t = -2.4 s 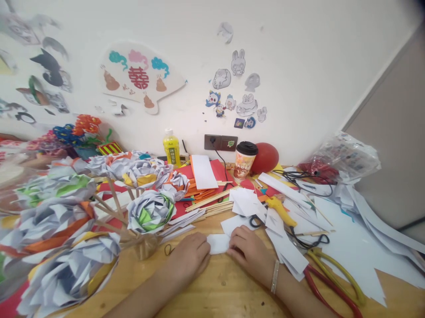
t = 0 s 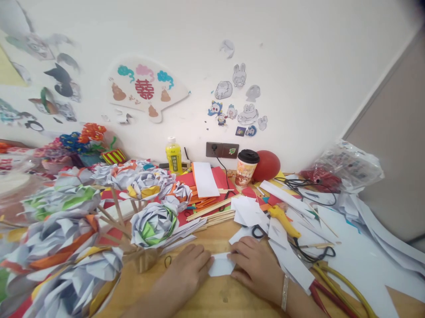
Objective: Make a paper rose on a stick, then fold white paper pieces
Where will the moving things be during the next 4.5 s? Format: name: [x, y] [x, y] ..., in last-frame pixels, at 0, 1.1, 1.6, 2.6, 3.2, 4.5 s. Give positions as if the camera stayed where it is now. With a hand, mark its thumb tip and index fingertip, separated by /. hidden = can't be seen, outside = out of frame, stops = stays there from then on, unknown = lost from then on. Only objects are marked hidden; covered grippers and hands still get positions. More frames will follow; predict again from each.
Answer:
left hand: [209, 258]/[211, 266] [206, 262]/[206, 266] [209, 264]/[216, 266] [208, 255]/[204, 263] [197, 269]/[211, 258] [206, 267]/[206, 273]
right hand: [231, 270]/[227, 261] [233, 260]/[233, 265] [234, 261]/[233, 259] [228, 255]/[229, 264] [230, 249]/[234, 249] [242, 255]/[234, 263]

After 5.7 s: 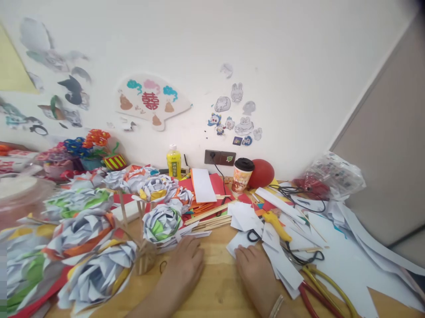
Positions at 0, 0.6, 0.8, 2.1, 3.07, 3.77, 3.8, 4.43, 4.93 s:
white paper folded into a narrow strip: [188, 230] [182, 239] stops
white rectangular paper slip: [238, 244] [220, 263] [218, 263] [239, 242] stops
white paper piece for a petal: hidden hidden hidden [277, 259] [215, 274] [215, 271] [215, 272] [219, 273] [218, 275]
left hand: [200, 257]/[202, 262] [214, 267]/[217, 265] [214, 269]/[211, 275] [208, 267]/[211, 258] outside [218, 308]/[226, 284] [217, 307]/[226, 284] [215, 310]/[224, 286] [195, 305]/[207, 287]
right hand: [244, 258]/[237, 257] [235, 272]/[228, 277] [233, 272]/[228, 270] [281, 267]/[270, 253] [222, 282]/[221, 290] [224, 268]/[220, 271] [224, 268]/[220, 271] [224, 274]/[222, 265] [231, 284]/[227, 260]

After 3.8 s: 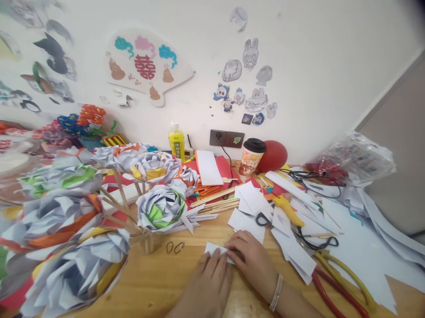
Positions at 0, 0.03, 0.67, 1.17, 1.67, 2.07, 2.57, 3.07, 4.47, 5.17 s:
white paper piece for a petal: [221, 253] [221, 253] [225, 254] [224, 256] [223, 257] [230, 257] [221, 248] [224, 249] [221, 246] [222, 244]
left hand: [224, 287]/[232, 265] [224, 287]/[232, 265] [222, 288]/[230, 266] [201, 282]/[213, 266] unknown
right hand: [230, 250]/[226, 253] [230, 250]/[226, 253] [231, 255]/[229, 247] [238, 265]/[233, 243] [241, 268]/[234, 248] [228, 268]/[227, 259] [234, 260]/[228, 267] [234, 263]/[233, 267] [227, 261]/[229, 261] [229, 257]/[230, 260]

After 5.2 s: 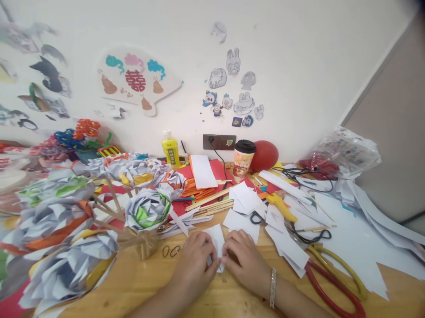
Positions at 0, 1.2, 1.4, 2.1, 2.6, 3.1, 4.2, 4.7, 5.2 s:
left hand: [215, 259]/[216, 263] [216, 263]/[217, 264] [217, 263]/[218, 263] [213, 262]/[214, 260] [215, 261]/[214, 259] [214, 266]/[211, 257] [218, 268]/[223, 244] [217, 257]/[215, 262] [214, 260]/[217, 265]
right hand: [224, 258]/[225, 260] [225, 261]/[222, 264] [224, 259]/[223, 265] [224, 270]/[222, 260] [222, 270]/[222, 261] [229, 261]/[222, 258] [229, 257]/[217, 255] [233, 247]/[222, 252] [226, 259]/[222, 261]

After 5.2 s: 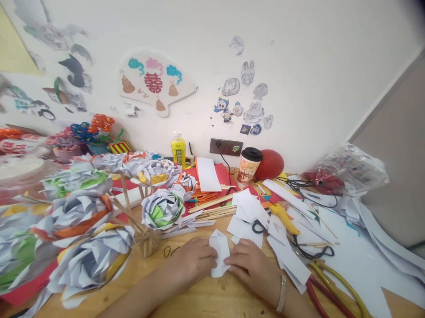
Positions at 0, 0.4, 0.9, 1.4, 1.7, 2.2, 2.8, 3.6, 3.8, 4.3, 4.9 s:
white paper piece for a petal: [220, 253] [222, 255] [221, 255] [221, 253] [222, 250] [223, 253] [219, 257] [221, 246] stops
left hand: [216, 265]/[218, 270] [217, 272]/[218, 280] [220, 268]/[218, 269] [218, 262]/[217, 264] [216, 262]/[217, 262] [216, 264]/[217, 262] [208, 242]/[216, 242] [212, 250]/[206, 257] [210, 249]/[207, 256] [209, 245]/[209, 256] [209, 246]/[210, 248]
right hand: [227, 265]/[222, 266] [228, 277]/[225, 276] [225, 269]/[229, 267] [227, 261]/[229, 265] [225, 270]/[227, 263] [236, 253]/[231, 254] [230, 265]/[227, 252] [230, 257]/[231, 258] [231, 251]/[231, 255] [230, 249]/[231, 256] [233, 248]/[234, 251]

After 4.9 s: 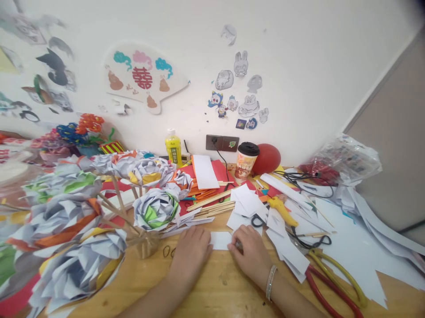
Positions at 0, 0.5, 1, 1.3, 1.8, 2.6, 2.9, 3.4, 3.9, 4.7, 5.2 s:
white paper piece for a petal: [220, 240] [218, 240] [215, 250] [218, 246] [218, 242] [216, 240] [215, 239] [215, 238] [215, 241] [214, 234] hidden
left hand: [209, 243]/[210, 245] [200, 249]/[209, 246] [215, 272]/[218, 240] [211, 255]/[217, 247] [208, 245]/[207, 248] [207, 245]/[204, 249] [204, 241]/[203, 246] [203, 239]/[206, 236] [208, 247]/[206, 251] [206, 234]/[206, 234] [212, 232]/[210, 238]
right hand: [233, 244]/[234, 247] [236, 244]/[235, 245] [224, 260]/[218, 256] [230, 249]/[225, 248] [228, 241]/[229, 249] [227, 243]/[226, 246] [228, 238]/[227, 242] [228, 235]/[228, 237] [223, 239]/[223, 244] [216, 233]/[220, 231] [218, 232]/[218, 233]

